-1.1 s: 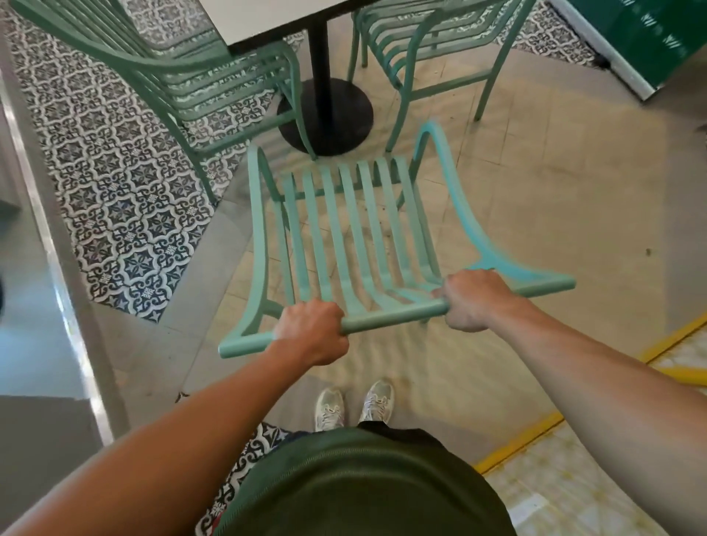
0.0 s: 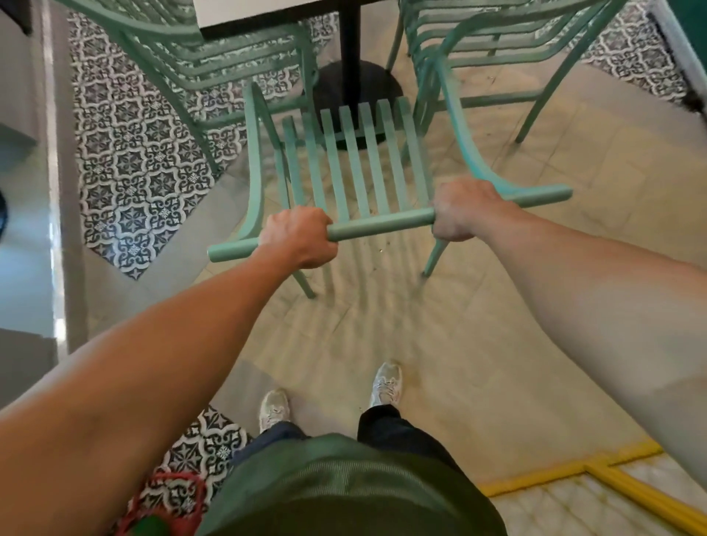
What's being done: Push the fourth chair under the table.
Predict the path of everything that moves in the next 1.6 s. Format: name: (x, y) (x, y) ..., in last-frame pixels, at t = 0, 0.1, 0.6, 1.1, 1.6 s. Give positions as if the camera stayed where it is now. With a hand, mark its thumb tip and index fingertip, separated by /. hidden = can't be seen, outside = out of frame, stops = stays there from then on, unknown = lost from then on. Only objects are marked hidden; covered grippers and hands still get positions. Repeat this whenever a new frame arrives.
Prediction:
green slatted armchair: (356, 177) (362, 174) (366, 147) (356, 122) (329, 125)
left hand: (332, 240)/(329, 238) (334, 235)/(331, 231) (343, 205)/(339, 201) (341, 174)/(337, 170) (320, 233)/(311, 170)
right hand: (439, 224)/(438, 214) (443, 218)/(442, 208) (443, 189)/(450, 176) (441, 158)/(443, 145) (434, 182)/(482, 112)

